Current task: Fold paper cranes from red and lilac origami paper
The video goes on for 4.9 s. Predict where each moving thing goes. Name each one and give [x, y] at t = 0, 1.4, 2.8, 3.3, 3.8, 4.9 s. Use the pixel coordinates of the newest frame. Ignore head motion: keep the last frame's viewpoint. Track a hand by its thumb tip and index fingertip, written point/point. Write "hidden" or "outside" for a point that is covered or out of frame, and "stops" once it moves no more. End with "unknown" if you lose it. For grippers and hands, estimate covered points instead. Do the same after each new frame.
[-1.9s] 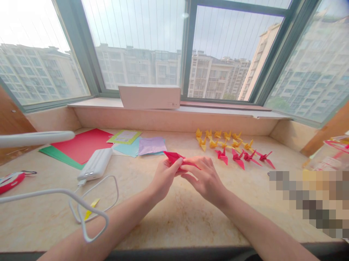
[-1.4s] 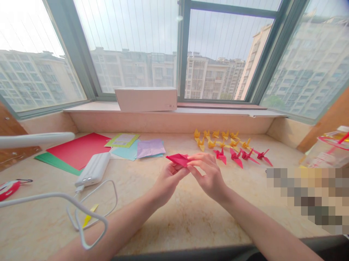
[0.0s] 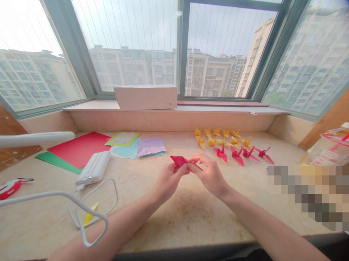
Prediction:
left hand: [190, 165]/[193, 166] [187, 161]/[194, 164] [185, 160]/[188, 159] [194, 171]/[195, 162] [191, 166]/[192, 164] [189, 165]/[190, 164]

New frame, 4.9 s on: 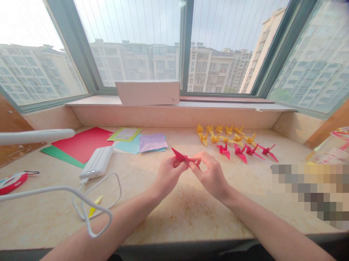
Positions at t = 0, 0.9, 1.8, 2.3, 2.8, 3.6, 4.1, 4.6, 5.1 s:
partly folded red paper crane: [183, 157] [183, 155] [184, 155] [186, 155] [186, 156] [187, 160] [188, 161] [188, 162] [191, 158]
right hand: [192, 164]/[189, 162] [191, 165]/[184, 159] [192, 163]/[186, 161] [196, 160]/[191, 157] [193, 159]/[190, 160] [191, 159]/[192, 160] [192, 158]/[189, 157] [190, 161]/[189, 158] [194, 157]/[195, 156]

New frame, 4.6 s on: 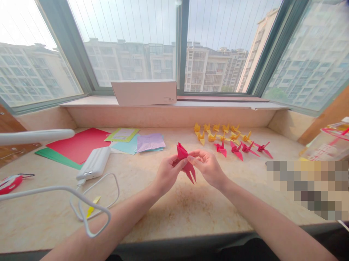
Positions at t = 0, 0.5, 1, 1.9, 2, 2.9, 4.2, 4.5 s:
partly folded red paper crane: [185, 161] [188, 156] [187, 156] [188, 155] [188, 155] [189, 149] [186, 152] [186, 151]
left hand: [190, 159]/[191, 159] [190, 160]/[192, 161] [187, 157]/[188, 158] [188, 158]/[186, 159] [187, 157]/[186, 158] [192, 164]/[191, 162] [188, 159]/[181, 142] [189, 159]/[185, 146]
right hand: [187, 159]/[186, 156] [191, 155]/[192, 154] [188, 157]/[188, 157] [194, 157]/[191, 158] [192, 158]/[189, 158] [190, 155]/[189, 149] [189, 161]/[189, 163] [188, 161]/[188, 159]

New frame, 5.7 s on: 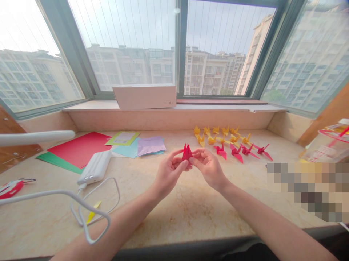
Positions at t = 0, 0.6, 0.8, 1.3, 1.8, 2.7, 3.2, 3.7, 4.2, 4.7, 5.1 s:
partly folded red paper crane: [187, 154] [188, 155] [189, 157] [187, 157] [187, 157] [188, 158] [189, 158] [189, 162] [189, 161] [191, 157] [179, 164]
left hand: [190, 162]/[187, 152] [190, 163]/[187, 155] [189, 163]/[188, 162] [188, 160]/[183, 152] [188, 161]/[189, 158] [188, 161]/[187, 159] [189, 163]/[190, 156] [187, 161]/[187, 157] [188, 161]/[183, 155] [191, 163]/[185, 152] [188, 162]/[181, 154]
right hand: [190, 159]/[193, 155] [192, 161]/[192, 160] [194, 162]/[191, 164] [191, 162]/[193, 147] [192, 161]/[193, 148] [192, 161]/[189, 154] [193, 159]/[194, 150] [191, 161]/[191, 158] [194, 159]/[189, 157] [197, 154]/[196, 150] [188, 171]/[182, 164]

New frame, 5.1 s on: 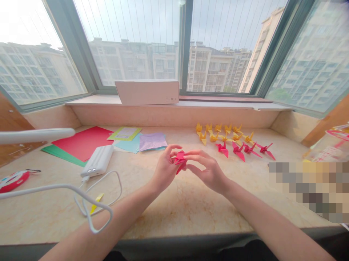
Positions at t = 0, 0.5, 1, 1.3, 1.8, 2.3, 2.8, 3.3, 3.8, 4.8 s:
partly folded red paper crane: [181, 159] [186, 157] [186, 160] [185, 159] [188, 154] [190, 158] [191, 161] [187, 162] [192, 158] [190, 153]
left hand: [190, 158]/[183, 150] [186, 153]/[186, 147] [187, 156]/[186, 157] [186, 156]/[185, 156] [188, 157]/[188, 155] [187, 156]/[186, 151] [189, 157]/[187, 155] [185, 156]/[187, 156] [195, 164]/[193, 157] [188, 155]/[185, 156]
right hand: [189, 167]/[183, 160] [196, 156]/[192, 152] [191, 160]/[189, 154] [189, 164]/[188, 158] [192, 160]/[190, 157] [195, 157]/[196, 153] [194, 157]/[194, 149] [194, 167]/[188, 154] [197, 155]/[195, 157] [197, 159]/[193, 156]

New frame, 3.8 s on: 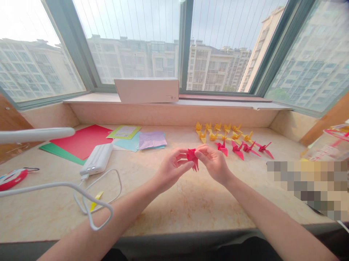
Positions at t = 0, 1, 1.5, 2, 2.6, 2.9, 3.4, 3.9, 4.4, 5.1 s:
partly folded red paper crane: [192, 156] [190, 151] [189, 149] [190, 152] [192, 156] [192, 157] [189, 155] stops
left hand: [195, 163]/[193, 156] [188, 153]/[185, 154] [189, 155]/[189, 156] [192, 157]/[192, 159] [193, 157]/[194, 163] [193, 158]/[195, 164] [191, 156]/[191, 160] [195, 162]/[192, 159] [194, 158]/[191, 161] [193, 164]/[187, 164]
right hand: [197, 153]/[195, 156] [197, 158]/[192, 155] [193, 157]/[192, 154] [194, 157]/[194, 155] [196, 160]/[193, 163] [196, 161]/[193, 165] [193, 157]/[195, 145] [192, 156]/[195, 144] [193, 154]/[194, 146] [194, 154]/[193, 152]

